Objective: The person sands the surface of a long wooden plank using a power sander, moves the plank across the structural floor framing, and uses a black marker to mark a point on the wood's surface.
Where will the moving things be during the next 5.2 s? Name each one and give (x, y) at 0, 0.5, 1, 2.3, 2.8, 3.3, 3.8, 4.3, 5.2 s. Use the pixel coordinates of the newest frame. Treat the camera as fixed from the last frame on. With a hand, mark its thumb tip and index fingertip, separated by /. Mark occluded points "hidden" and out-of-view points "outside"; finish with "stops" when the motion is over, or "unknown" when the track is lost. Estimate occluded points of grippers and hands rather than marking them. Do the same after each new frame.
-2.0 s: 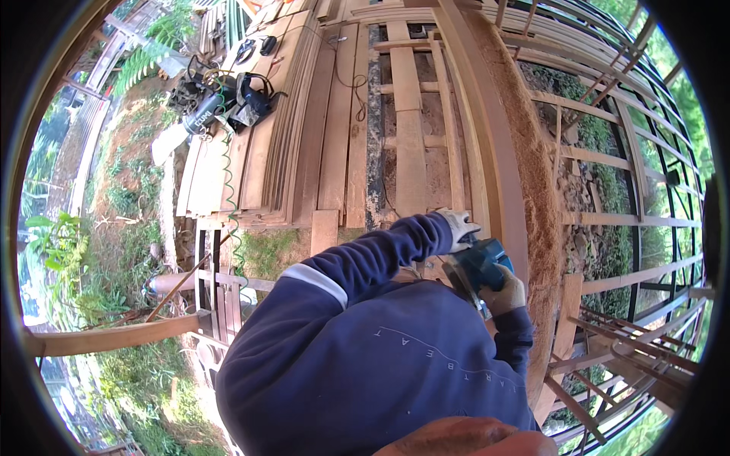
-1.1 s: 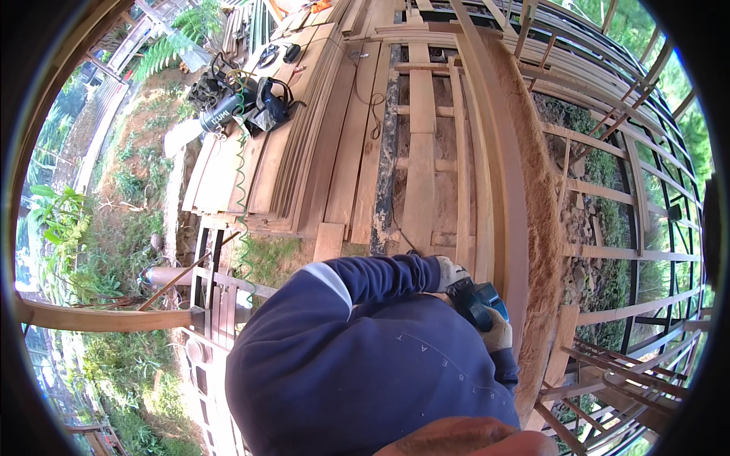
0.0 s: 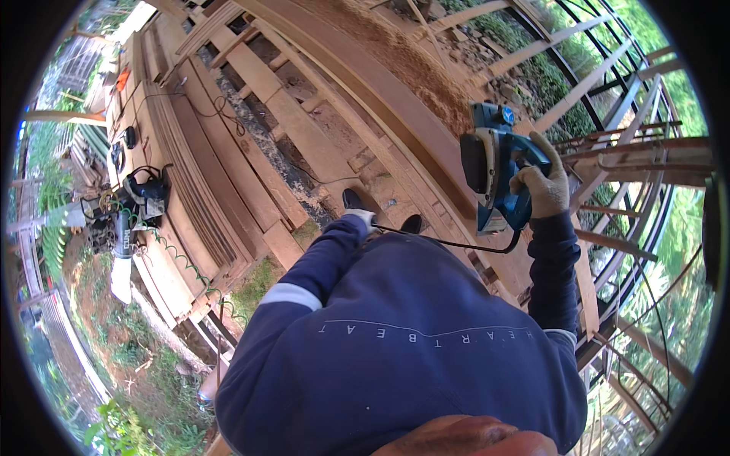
blue power sander: (497, 169) (506, 245) (508, 242) (481, 186) (457, 156) (433, 131) (408, 104) (384, 83) (340, 41)
black power cord: (422, 237) (447, 275) (443, 253) (430, 230) (328, 220) (332, 194) (314, 164) (300, 153) (287, 122)
left hand: (376, 227)/(372, 223) (312, 261)/(310, 262) (340, 237)/(336, 233) (323, 228)/(322, 226) (314, 227)/(311, 226) (291, 199)/(287, 190) (273, 190)/(274, 185) (265, 185)/(265, 181) (236, 153)/(238, 152)
right hand: (528, 169)/(531, 137) (516, 255)/(516, 235) (518, 264)/(516, 241) (494, 207)/(485, 184) (472, 172)/(462, 152) (451, 145)/(439, 124) (424, 111)/(414, 94) (398, 86)/(389, 72) (350, 44)/(345, 34)

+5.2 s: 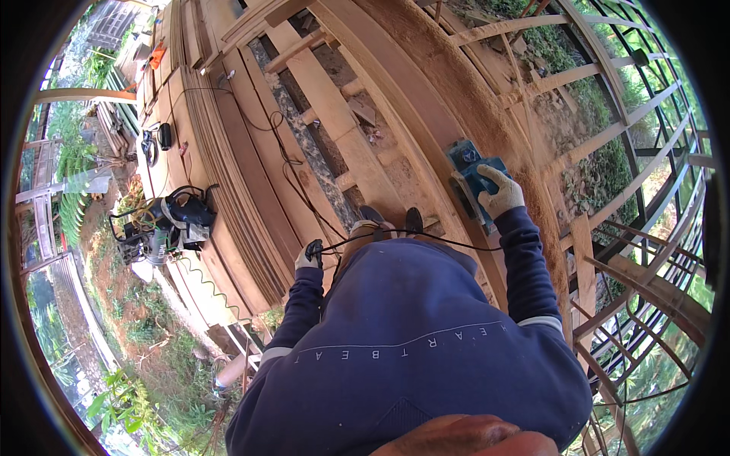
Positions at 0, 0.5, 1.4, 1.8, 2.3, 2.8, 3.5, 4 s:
blue power sander: (474, 180) (449, 138) (411, 86) (400, 67) (377, 38) (355, 16) outside outside
black power cord: (382, 231) (355, 207) (336, 156) (330, 150) (318, 124) (299, 90) (275, 71) (251, 58)
left hand: (316, 246)/(317, 241) (303, 215)/(304, 212) (275, 189)/(276, 187) (269, 179)/(271, 178) (256, 145)/(260, 142) (240, 102)/(245, 102) (221, 85)/(225, 82) (198, 78)/(203, 76)
right hand: (487, 193)/(482, 170) (462, 151)/(456, 128) (425, 93)/(419, 74) (415, 73)/(409, 57) (391, 43)/(385, 30) (365, 19)/(361, 9) outside outside

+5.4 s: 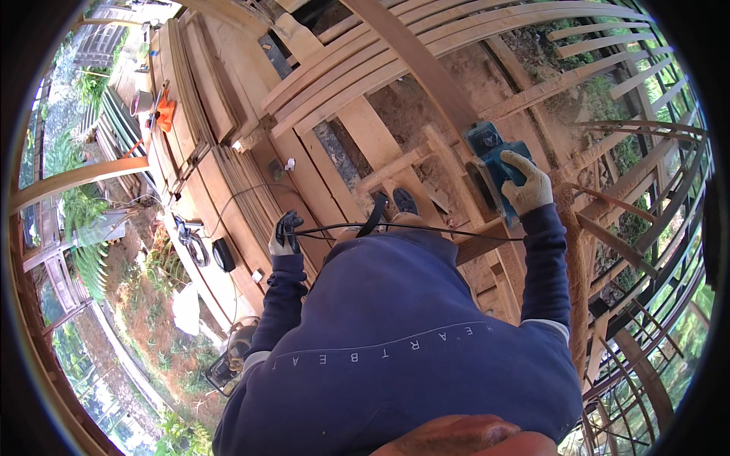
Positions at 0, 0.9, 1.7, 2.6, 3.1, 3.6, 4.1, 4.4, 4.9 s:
blue power sander: (496, 166) (451, 95) (391, 28) outside outside outside outside outside (513, 125)
black power cord: (371, 225) (333, 168) (308, 150) (324, 116) (318, 107) (321, 113) (325, 90) (336, 108) (368, 78)
left hand: (287, 223)/(291, 214) (273, 179)/(276, 170) (260, 164)/(263, 161) (257, 167)/(259, 166) (251, 159)/(256, 160) (258, 166)/(261, 166) (259, 164)/(261, 162) (271, 147)/(275, 150) (303, 58)/(313, 50)
right hand: (511, 184)/(506, 158) (469, 104)/(460, 82) (405, 27)/(400, 14) outside outside outside outside outside (542, 135)/(563, 137)

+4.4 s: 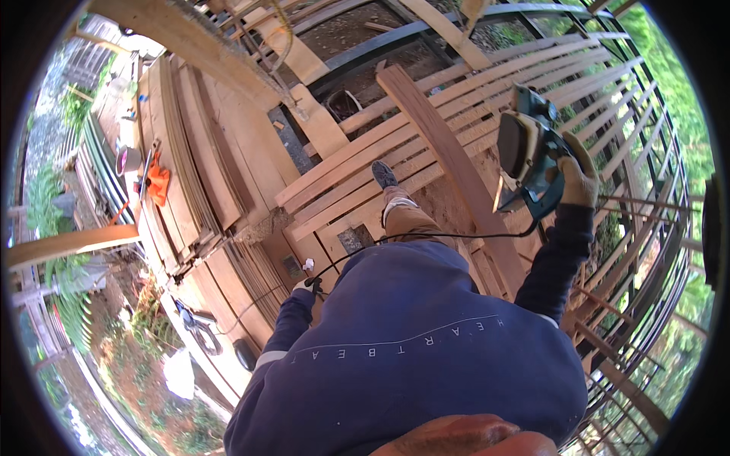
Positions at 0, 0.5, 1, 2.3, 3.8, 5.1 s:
blue power sander: (532, 154) (563, 323) (528, 355) (468, 434) (522, 431) (535, 437)
black power cord: (382, 239) (447, 240) (480, 276) (514, 376) (537, 411) hidden
left hand: (316, 281)/(318, 280) (371, 206)/(380, 195) (444, 204)/(472, 195) (503, 331)/(511, 331) (516, 388)/(521, 387) (532, 423)/(539, 422)
right hand: (563, 157)/(564, 135) (578, 335)/(589, 330) (533, 366)/(544, 360) (468, 445)/(472, 446) (517, 440)/(525, 433) (531, 448)/(538, 441)

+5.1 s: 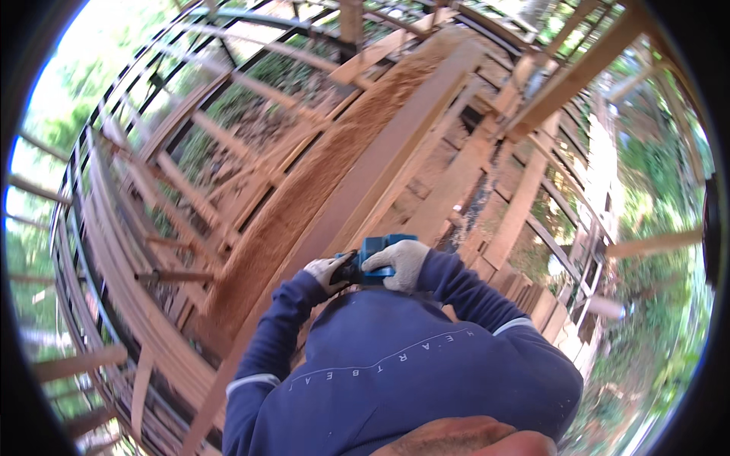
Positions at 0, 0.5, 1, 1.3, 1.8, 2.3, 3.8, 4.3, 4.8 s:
blue power sander: (374, 258) (361, 255) (351, 258) (364, 245) (351, 229) (342, 201) (334, 211) (320, 249) (276, 318)
black power cord: hidden hidden (286, 349) (286, 349) (286, 349) (286, 349) (357, 297) (374, 307) (383, 301)
left hand: (347, 285)/(350, 256) (345, 294)/(331, 272) (347, 284)/(329, 266) (363, 268)/(347, 273) (349, 249)/(319, 253) (374, 296)/(350, 299) (359, 298)/(355, 297) (383, 306)/(375, 301) (388, 312)/(377, 306)
right hand: (387, 279)/(367, 270) (377, 271)/(356, 274) (372, 257)/(353, 262) (381, 244)/(364, 252) (369, 216)/(351, 225) (355, 185)/(335, 192) (344, 195)/(328, 203) (330, 230)/(316, 243) (268, 314)/(259, 322)

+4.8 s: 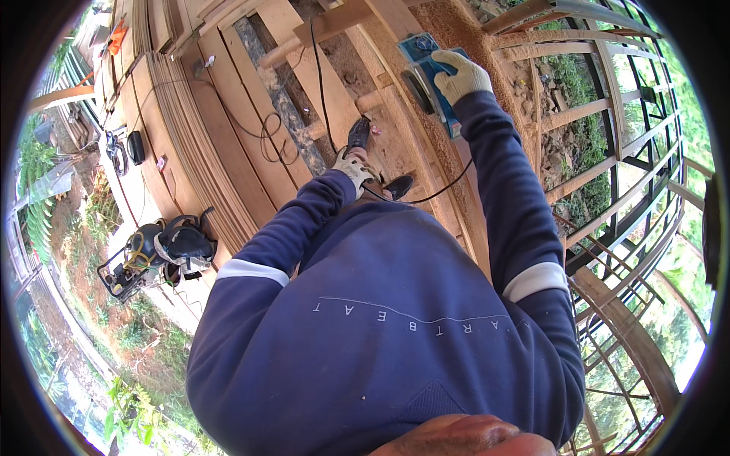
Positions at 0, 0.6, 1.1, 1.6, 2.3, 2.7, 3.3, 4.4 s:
blue power sander: (432, 80) (476, 171) (473, 156) (443, 99) (483, 195) (462, 125) (468, 149) (450, 110)
black power cord: (382, 196) (332, 54) (332, 54) (332, 54) (332, 54) (392, 143) (369, 110) (369, 110)
left hand: (360, 188)/(370, 178) (470, 163)/(468, 133) (457, 142)/(462, 117) (439, 79)/(428, 54) (468, 179)/(475, 153) (380, 134)/(374, 119) (455, 144)/(454, 108) (435, 84)/(447, 65)
right hand: (443, 75)/(437, 58) (485, 188)/(482, 165) (478, 173)/(475, 149) (451, 104)/(445, 86) (489, 214)/(489, 191) (472, 134)/(467, 113) (478, 162)/(474, 138) (460, 112)/(454, 91)

